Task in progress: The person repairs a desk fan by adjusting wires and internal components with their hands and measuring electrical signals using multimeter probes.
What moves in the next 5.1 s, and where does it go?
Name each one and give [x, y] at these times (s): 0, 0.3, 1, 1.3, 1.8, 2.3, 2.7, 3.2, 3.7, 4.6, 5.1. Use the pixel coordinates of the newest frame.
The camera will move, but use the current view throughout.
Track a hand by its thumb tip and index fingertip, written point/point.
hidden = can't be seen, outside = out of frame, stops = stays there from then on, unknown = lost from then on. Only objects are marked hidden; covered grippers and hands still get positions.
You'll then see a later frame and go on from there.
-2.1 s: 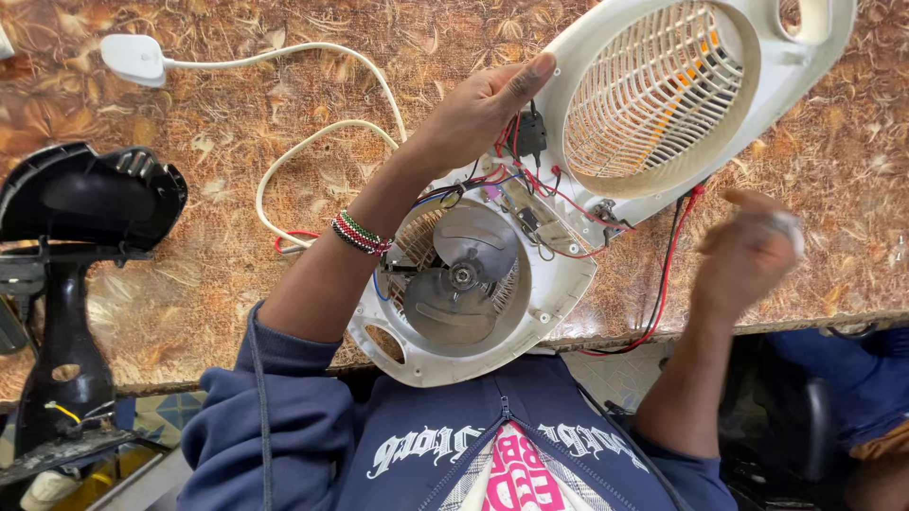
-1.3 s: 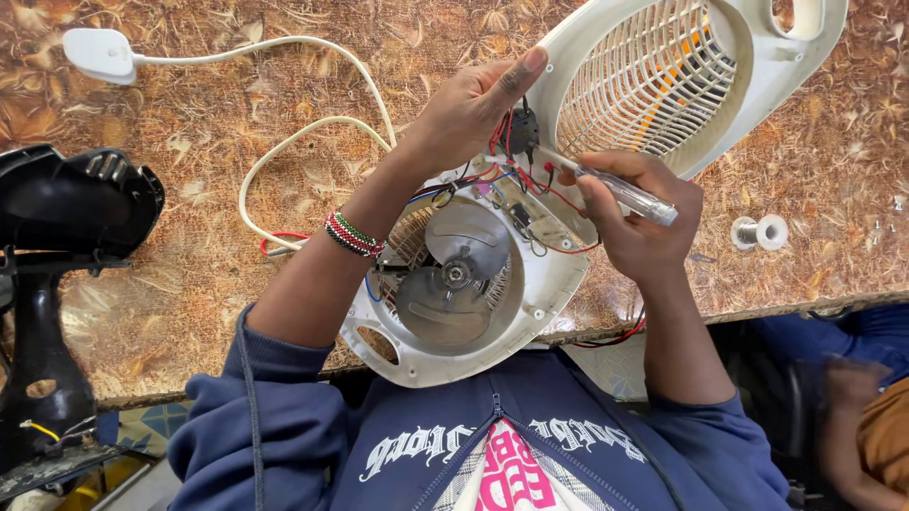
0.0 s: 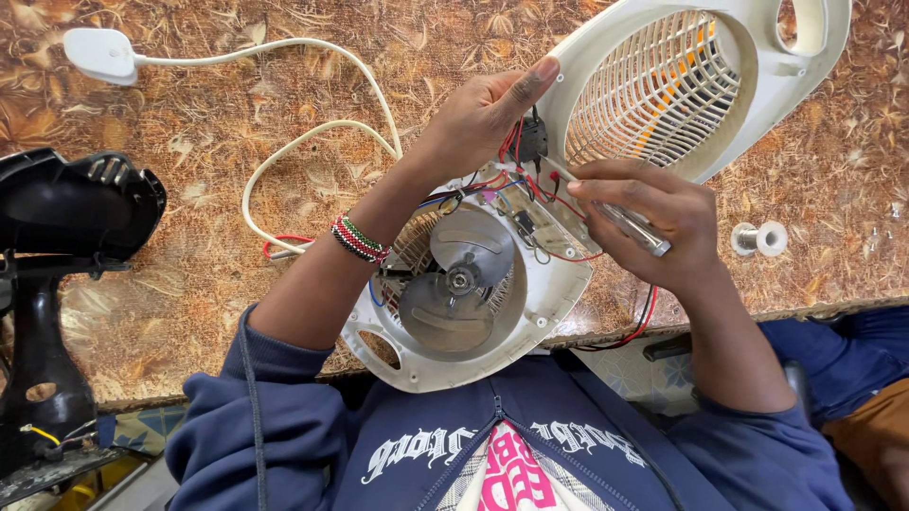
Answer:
white fan grille cover: [666, 95] [667, 88] [672, 93] [672, 96] [670, 94] [669, 94] [669, 93] [693, 112] [701, 126] [698, 106] [701, 118]
clear-handled screwdriver: [611, 210] [599, 219] [631, 167] [632, 209] [602, 206] [606, 196] [611, 185] [630, 232] [593, 254] [611, 158] [589, 120]
left hand: [549, 68]/[526, 124] [551, 68]/[513, 120] [557, 70]/[522, 122] [550, 71]/[533, 125] [551, 72]/[565, 116] [553, 68]/[512, 122] [553, 70]/[532, 128] [541, 84]/[580, 91] [537, 92]/[566, 93] [539, 117]/[543, 115] [537, 121]/[554, 113]
right hand: [587, 209]/[573, 193] [580, 214]/[562, 197] [580, 174]/[573, 165] [577, 205]/[577, 192] [570, 206]/[562, 185] [563, 191]/[556, 175] [562, 174]/[569, 178] [591, 217]/[588, 197] [555, 231]/[582, 216] [574, 152]/[577, 163] [554, 136]/[569, 151]

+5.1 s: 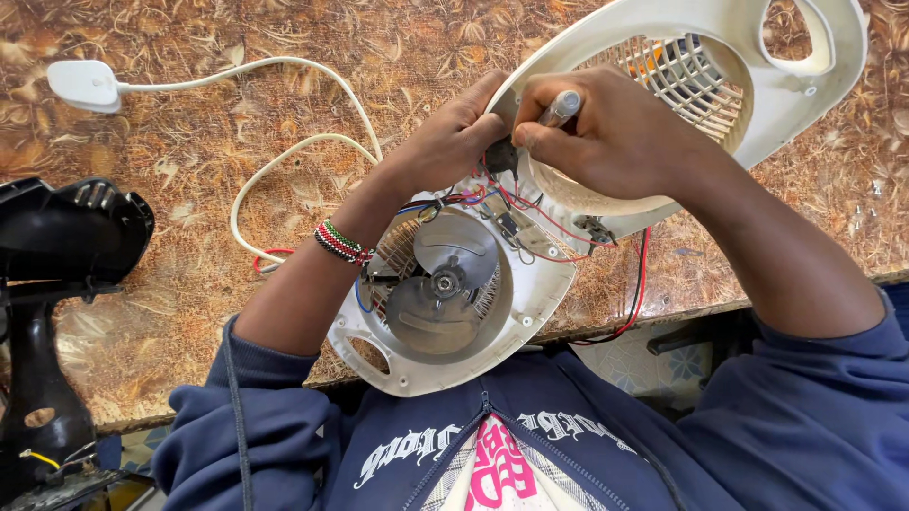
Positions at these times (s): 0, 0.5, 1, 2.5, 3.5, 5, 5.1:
white fan grille cover: [662, 108] [652, 82] [656, 86] [628, 114] [625, 106] stops
clear-handled screwdriver: [551, 116] [561, 158] [537, 150] [554, 203] [560, 205] [559, 203] [558, 190]
left hand: [506, 121]/[523, 113] [506, 122]/[512, 123] [507, 119]/[518, 116] [517, 90]/[514, 124] [510, 89]/[503, 123] stops
right hand: [520, 134]/[535, 147] [535, 177]/[554, 150] [553, 156]/[555, 158] [560, 220]/[560, 202] [538, 210]/[541, 180] [540, 216]/[541, 183] [547, 214]/[545, 177]

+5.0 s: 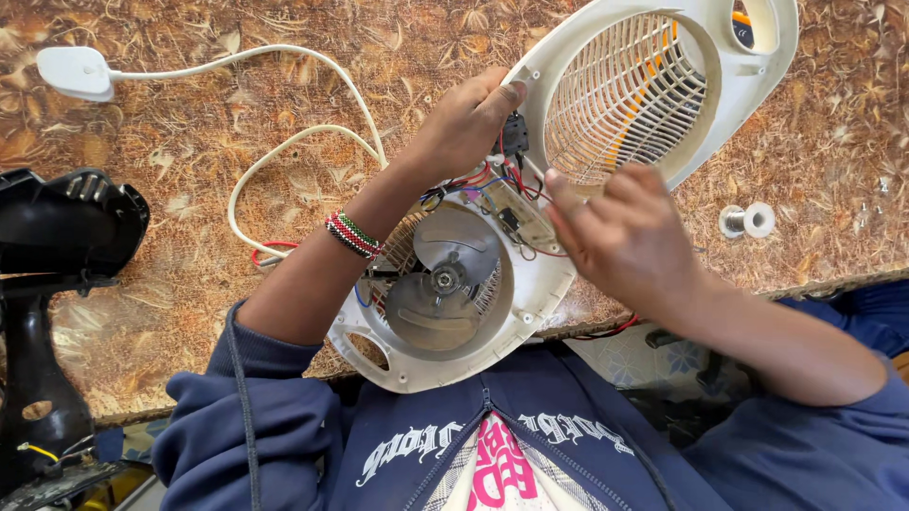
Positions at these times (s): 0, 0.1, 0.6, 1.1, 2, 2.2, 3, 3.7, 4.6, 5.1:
clear-handled screwdriver: [565, 196] [564, 182] [557, 220] [557, 220] [550, 209] [554, 209] hidden hidden [554, 200] [552, 183]
left hand: [520, 80]/[511, 113] [521, 79]/[511, 112] [516, 81]/[538, 84] [520, 96]/[545, 89] [522, 74]/[522, 106] [519, 74]/[505, 111] [521, 81]/[511, 116] [520, 83]/[536, 93] [521, 83]/[533, 102] [524, 81]/[520, 111]
right hand: [545, 209]/[547, 175] [553, 207]/[551, 169] [548, 245]/[537, 213] [554, 221]/[548, 186] [560, 217]/[521, 171] [551, 214]/[520, 168] [554, 204]/[526, 163] [571, 186]/[527, 158] [562, 204]/[538, 169] [571, 199]/[539, 160]

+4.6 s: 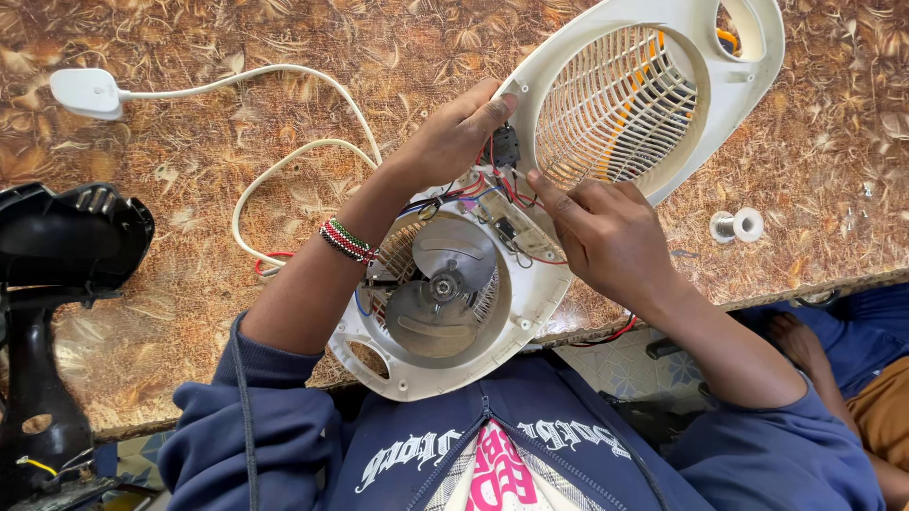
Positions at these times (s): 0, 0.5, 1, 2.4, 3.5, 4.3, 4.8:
clear-handled screwdriver: [547, 206] [545, 191] hidden [560, 188] [550, 201] [548, 193] [541, 209]
left hand: [513, 96]/[524, 114] [515, 94]/[512, 122] [516, 93]/[524, 114] [517, 103]/[537, 83] [514, 106]/[535, 105] stops
right hand: [555, 210]/[530, 177] [563, 205]/[532, 169] [558, 187]/[529, 169] [573, 195]/[544, 169] [553, 213]/[542, 188] [558, 212]/[548, 191] [548, 217]/[533, 195]

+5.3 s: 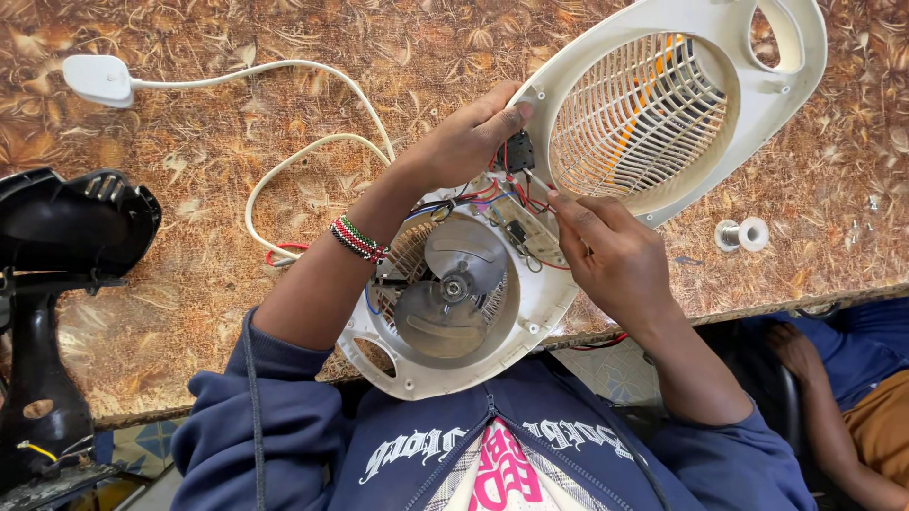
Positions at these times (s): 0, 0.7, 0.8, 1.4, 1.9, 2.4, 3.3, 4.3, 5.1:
white fan grille cover: [649, 115] [644, 109] [644, 113] [654, 109] [649, 113] [645, 121] [652, 110] [646, 104] [649, 93]
clear-handled screwdriver: [554, 199] [540, 194] [547, 190] [553, 188] [558, 187] [538, 193] [571, 188] [622, 271] [614, 277]
small black wired switch: [517, 233] [517, 233] [517, 233] [517, 233] [517, 233] [517, 233] [517, 233] [517, 233] [518, 189]
left hand: [529, 104]/[548, 106] [525, 99]/[532, 114] [527, 99]/[539, 108] [527, 105]/[537, 121] [530, 102]/[533, 124] [532, 101]/[538, 116] [532, 99]/[540, 118] [521, 91]/[535, 97] [519, 90]/[531, 86]
right hand: [565, 215]/[553, 192] [555, 220]/[541, 192] [553, 204]/[547, 196] [567, 163]/[573, 172] [566, 201]/[551, 190] [556, 218]/[536, 188] [575, 209]/[557, 188] [615, 240]/[607, 227] [522, 165]/[525, 179]

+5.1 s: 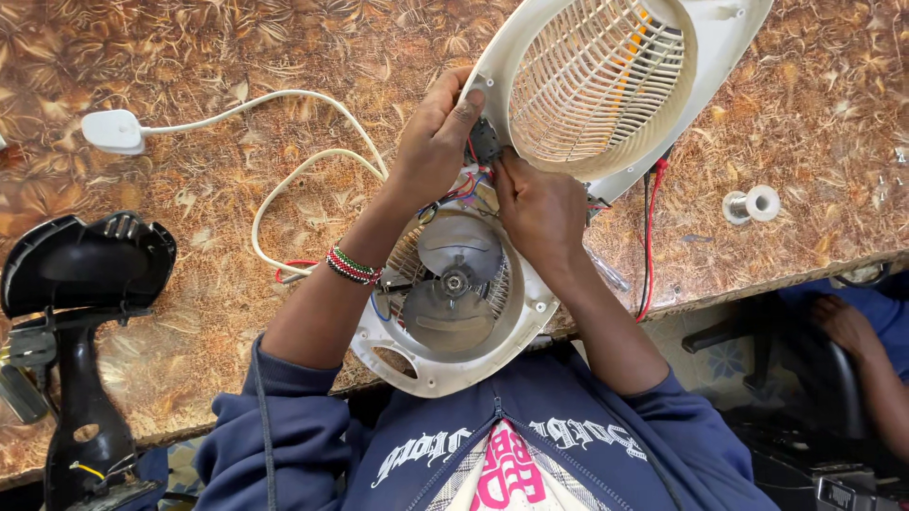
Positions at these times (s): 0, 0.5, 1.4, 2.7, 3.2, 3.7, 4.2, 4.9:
white fan grille cover: [608, 77] [596, 76] [602, 76] [565, 74] [525, 70] [572, 63] [584, 62] [584, 62]
small black wired switch: [500, 187] [497, 159] [501, 177] [452, 176] [429, 170] [482, 184] [509, 183] [513, 166]
left hand: [478, 92]/[493, 86] [476, 85]/[495, 80] [478, 93]/[495, 80] [447, 73]/[462, 72] [421, 77]/[439, 83] [449, 68]/[468, 63] [467, 81]/[479, 55] [467, 80]/[478, 57]
right hand: [497, 164]/[505, 176] [506, 167]/[511, 179] [520, 190]/[514, 179] [454, 205]/[461, 168] [433, 241]/[444, 159] [496, 197]/[492, 179] [522, 185]/[518, 174] [521, 175]/[523, 161]

